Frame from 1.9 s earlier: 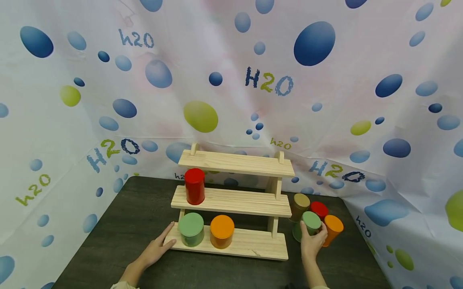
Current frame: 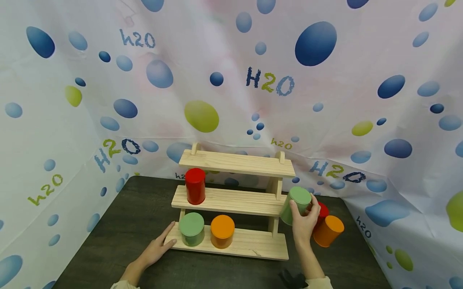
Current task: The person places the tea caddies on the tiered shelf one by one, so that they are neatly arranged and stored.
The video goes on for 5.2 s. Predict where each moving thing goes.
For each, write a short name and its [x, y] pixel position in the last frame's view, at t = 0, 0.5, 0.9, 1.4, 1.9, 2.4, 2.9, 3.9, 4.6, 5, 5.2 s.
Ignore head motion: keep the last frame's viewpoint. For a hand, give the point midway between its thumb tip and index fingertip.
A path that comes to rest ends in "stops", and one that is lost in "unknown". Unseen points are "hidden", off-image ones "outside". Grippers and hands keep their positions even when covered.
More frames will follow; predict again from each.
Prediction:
tall green tea caddy: [295, 206] [276, 198] [267, 194] [249, 191] [235, 189] [224, 188] [219, 188] stops
right hand: [301, 198] [280, 190] [272, 186] [252, 183] [236, 181] [226, 181] [220, 181] [222, 181] [247, 188] [271, 191] [279, 194]

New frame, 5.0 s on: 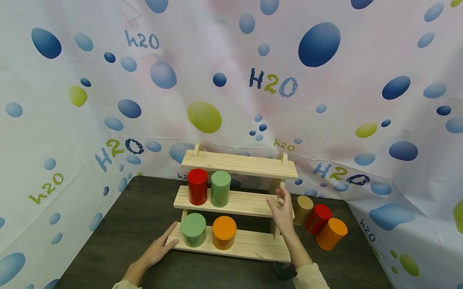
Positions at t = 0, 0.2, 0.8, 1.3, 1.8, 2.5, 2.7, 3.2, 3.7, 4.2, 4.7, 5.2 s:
right hand: [273, 192] [281, 195] [291, 204] [307, 212] [319, 222] [340, 234] [341, 235] [341, 232] [341, 230] [340, 230] [339, 231] [340, 223]

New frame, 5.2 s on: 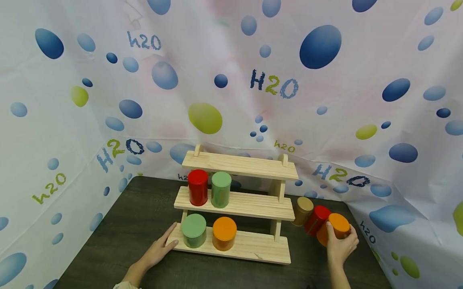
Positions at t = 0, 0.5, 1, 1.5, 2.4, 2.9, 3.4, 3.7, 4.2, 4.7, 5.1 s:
tall orange tea caddy: [333, 230] [327, 222] [321, 217] [307, 206] [262, 193] [251, 191] [248, 192] stops
right hand: [340, 225] [335, 216] [327, 209] [311, 198] [266, 185] [254, 184] [251, 184] [249, 184] [254, 186] [270, 195] [285, 201]

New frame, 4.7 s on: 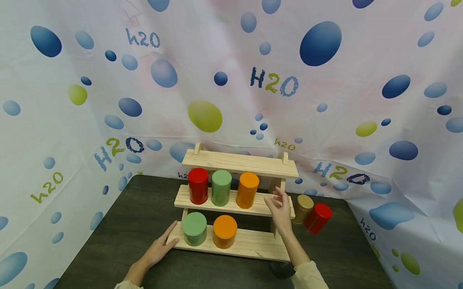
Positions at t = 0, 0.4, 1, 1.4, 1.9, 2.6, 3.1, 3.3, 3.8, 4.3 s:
right hand: [270, 193] [285, 199] [309, 212] [326, 223] [335, 230] [333, 225] [326, 215] stops

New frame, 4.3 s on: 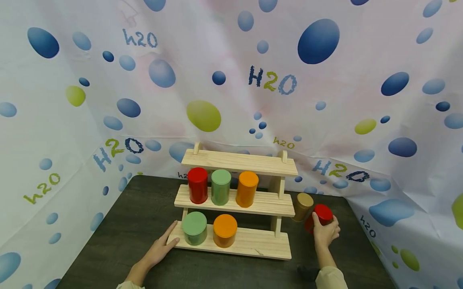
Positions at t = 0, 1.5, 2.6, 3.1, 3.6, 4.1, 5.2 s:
tall red tea caddy: [320, 218] [321, 210] [310, 199] [306, 194] [302, 186] [289, 169] [237, 143]
right hand: [325, 215] [324, 205] [314, 193] [310, 187] [307, 178] [290, 160] [242, 134]

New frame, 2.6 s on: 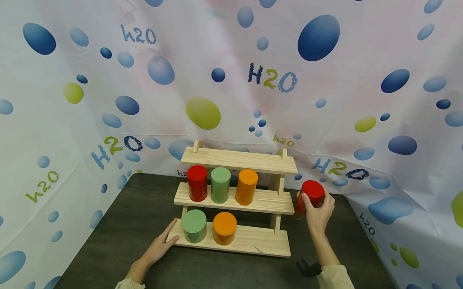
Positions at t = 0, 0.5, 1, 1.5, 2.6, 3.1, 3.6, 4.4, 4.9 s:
tall red tea caddy: [310, 197] [305, 192] [301, 184] [289, 168] [237, 142] [219, 140] [210, 143] [204, 144] [204, 143]
right hand: [314, 191] [309, 185] [307, 177] [290, 158] [241, 132] [222, 130] [210, 132] [204, 133] [210, 133]

